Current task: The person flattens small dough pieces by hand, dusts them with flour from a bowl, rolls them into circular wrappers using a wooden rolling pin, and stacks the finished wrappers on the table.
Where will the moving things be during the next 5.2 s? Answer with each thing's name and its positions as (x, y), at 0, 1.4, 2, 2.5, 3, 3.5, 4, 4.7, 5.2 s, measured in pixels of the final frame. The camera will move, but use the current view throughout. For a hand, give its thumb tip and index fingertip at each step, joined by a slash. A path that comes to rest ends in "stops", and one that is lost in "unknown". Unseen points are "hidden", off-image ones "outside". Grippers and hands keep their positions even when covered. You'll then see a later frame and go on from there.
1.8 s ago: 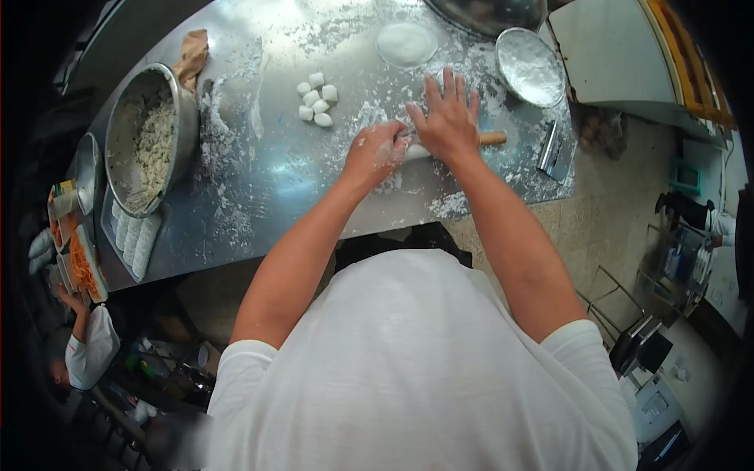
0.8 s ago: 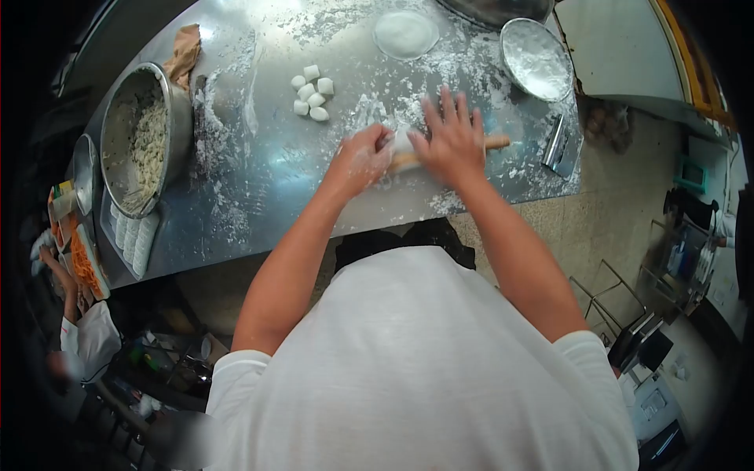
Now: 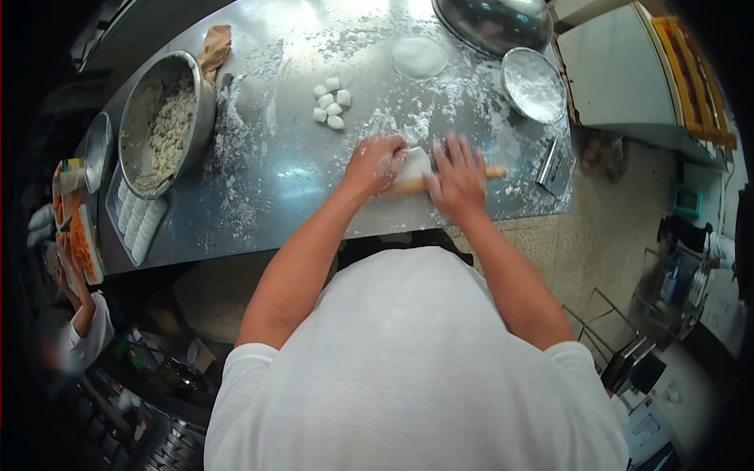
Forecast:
wooden rolling pin: (445, 180) (454, 184) (455, 178) (480, 179) (481, 175) (468, 181) (465, 183) (465, 188) (465, 191)
round dough wrapper: (411, 166) (414, 58) stops
white dough piece: (335, 110) hidden (488, 64) (540, 85) (526, 92) (409, 159) (414, 155) (421, 149) (440, 157)
left hand: (402, 154)/(401, 141) (337, 108)/(345, 93) (488, 75)/(489, 61) (530, 85)/(535, 77) (520, 93)/(523, 87) (413, 162)/(418, 153) (443, 143)/(451, 112) (418, 147)/(420, 134) (433, 163)/(434, 157)
right hand: (426, 175)/(438, 143) (443, 191)/(449, 170) (441, 186)/(451, 164) (469, 190)/(476, 169) (471, 185)/(478, 163) (454, 189)/(465, 169) (454, 192)/(466, 171) unknown

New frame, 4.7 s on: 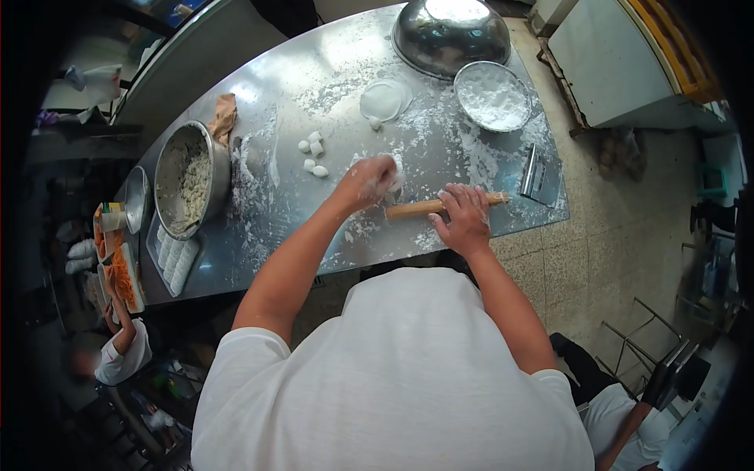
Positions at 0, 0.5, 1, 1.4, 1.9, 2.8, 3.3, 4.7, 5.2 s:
wooden rolling pin: (445, 212) (445, 215) (437, 182) (433, 179) (434, 190) (433, 200) (427, 184) (426, 203) (439, 214)
white dough piece: (394, 183) (413, 187) (404, 192) (401, 186) (401, 194) (400, 195) (396, 182) (395, 199) (402, 199)
left hand: (393, 181)/(394, 169) (407, 193)/(407, 188) (396, 178)/(394, 173) (390, 184)/(387, 183) (390, 199)/(387, 196) (387, 185)/(384, 179) (388, 177)/(386, 169) (385, 193)/(383, 187) (386, 201)/(387, 197)

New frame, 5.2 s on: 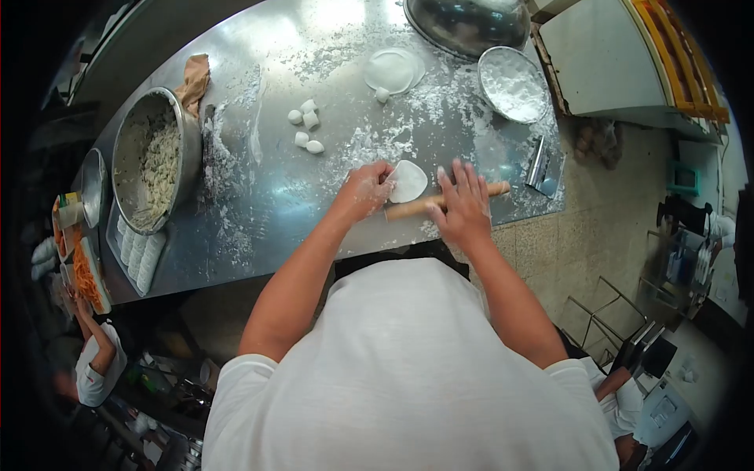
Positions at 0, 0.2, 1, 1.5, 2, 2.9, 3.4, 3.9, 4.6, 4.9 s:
wooden rolling pin: (448, 200) (446, 163) (448, 205) (444, 179) (438, 171) (454, 189) (472, 179) (475, 180) stops
white dough piece: (406, 181) (404, 171) (412, 177) (406, 174) (400, 182) (399, 70) stops
white dough piece: (382, 94) (382, 94) (382, 94) (382, 94) (382, 94) (380, 105) (522, 67) (516, 75) (507, 86) (503, 90)
left hand: (392, 184)/(391, 179) (391, 160)/(390, 155) (410, 171)/(409, 166) (402, 161)/(400, 154) (389, 171)/(388, 163) (383, 110)/(382, 96) (532, 71)/(532, 62) (488, 93)/(485, 86) (492, 105)/(504, 95) (496, 103)/(507, 93)
right hand: (430, 204)/(443, 170) (413, 134)/(430, 99) (435, 215)/(442, 188) (418, 165)/(429, 131) (409, 158)/(419, 122) (441, 200)/(446, 177) (461, 196)/(464, 171) stops

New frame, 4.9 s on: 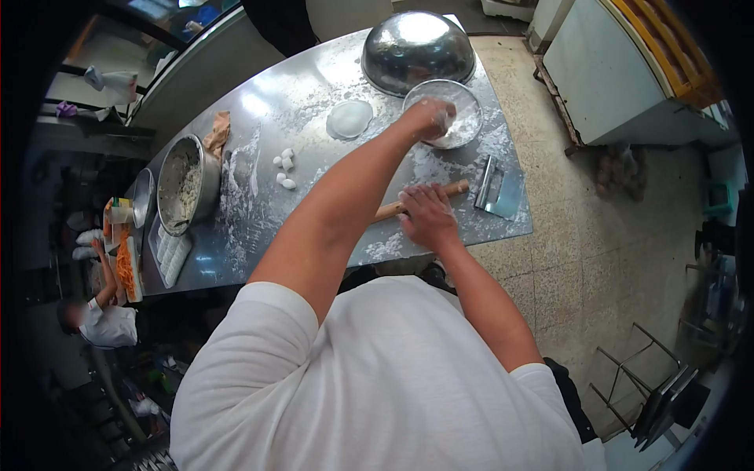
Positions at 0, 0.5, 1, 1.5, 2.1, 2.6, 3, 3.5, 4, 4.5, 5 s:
wooden rolling pin: (418, 201) (404, 213) (402, 216) (400, 217) (391, 230) (389, 223) (382, 196) (382, 193) (390, 223) (392, 230) (385, 212)
white dough piece: (448, 119) (343, 181) hidden hidden (357, 217) (358, 218) (357, 213) (351, 202) (359, 210) stops
left hand: (437, 131)/(449, 121) (348, 189)/(350, 177) (365, 184)/(365, 158) (368, 180)/(376, 154) (352, 211)/(353, 204) (352, 210)/(353, 204) (350, 199)/(351, 193) (341, 191)/(341, 187) (345, 211)/(347, 209) (345, 200)/(347, 197) (341, 194)/(341, 192)
right hand: (405, 217)/(404, 195) (397, 222)/(399, 202) (394, 229)/(396, 208) (392, 228)/(395, 206) (378, 241)/(383, 212) (372, 218)/(379, 189) (354, 171)/(365, 141) (350, 166)/(364, 137) (371, 228)/(380, 198) (378, 236)/(386, 208) (366, 206)/(377, 177)

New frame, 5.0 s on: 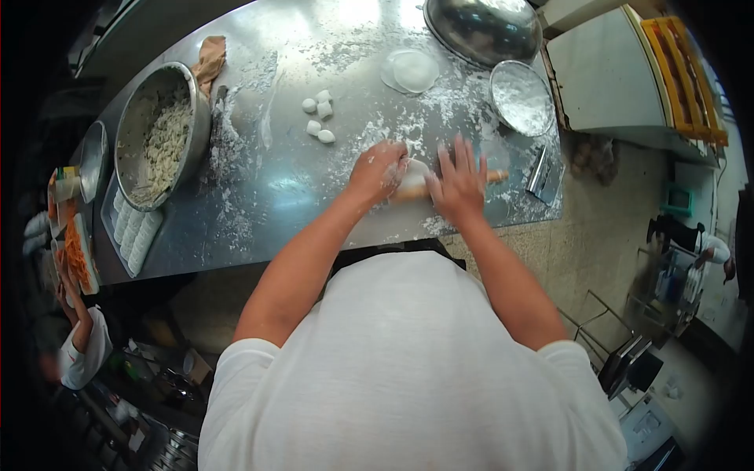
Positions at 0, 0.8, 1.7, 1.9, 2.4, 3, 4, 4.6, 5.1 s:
wooden rolling pin: (450, 185) (449, 205) (445, 168) (448, 207) (445, 192) (454, 195) (473, 185) (472, 183) (461, 192)
white dough piece: (412, 175) (407, 187) (407, 174) (406, 186) (410, 183) (416, 72) stops
white dough piece: (323, 97) (323, 97) (323, 97) (323, 97) (323, 97) hidden hidden hidden (411, 174)
left hand: (405, 159)/(401, 156) (390, 182)/(389, 179) (403, 163)/(401, 154) (393, 174)/(394, 168) (401, 179)/(398, 173) (354, 90)/(359, 72) (492, 93)/(493, 90) (508, 107)/(513, 98) (413, 174)/(415, 163)
right hand: (427, 176)/(441, 145) (431, 209)/(441, 178) (411, 144)/(425, 112) (433, 220)/(441, 190) (424, 197)/(433, 164) (444, 203)/(454, 176) (464, 197)/(470, 176) (463, 197)/(468, 174) (455, 203)/(463, 185)

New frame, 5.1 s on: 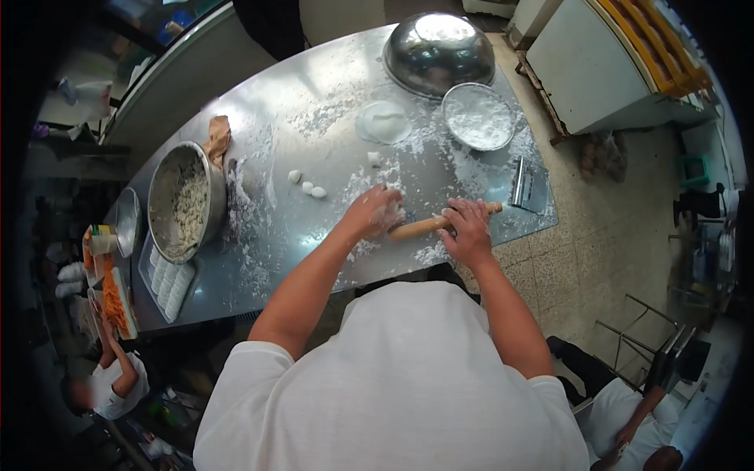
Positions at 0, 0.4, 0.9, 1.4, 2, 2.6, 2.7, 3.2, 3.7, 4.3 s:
wooden rolling pin: (445, 220) (443, 224) (442, 227) (429, 204) (429, 211) (431, 221) (437, 232) (435, 234) (432, 222) (428, 219)
left hand: (396, 213)/(397, 202) (413, 186)/(418, 157) (389, 212)/(391, 198) (397, 205)/(396, 198) (392, 206)/(389, 202) (390, 209)/(388, 203) (390, 217)/(388, 213) (380, 210)/(380, 209) (384, 208)/(382, 203) (380, 196)/(378, 191)
right hand: (442, 232)/(446, 213) (439, 234)/(444, 213) (435, 240)/(442, 214) (404, 182)/(412, 153) (409, 204)/(417, 174) (416, 224)/(423, 193) (419, 232)/(426, 201) (419, 236)/(424, 206) (415, 223)/(420, 193) (410, 218)/(416, 187)

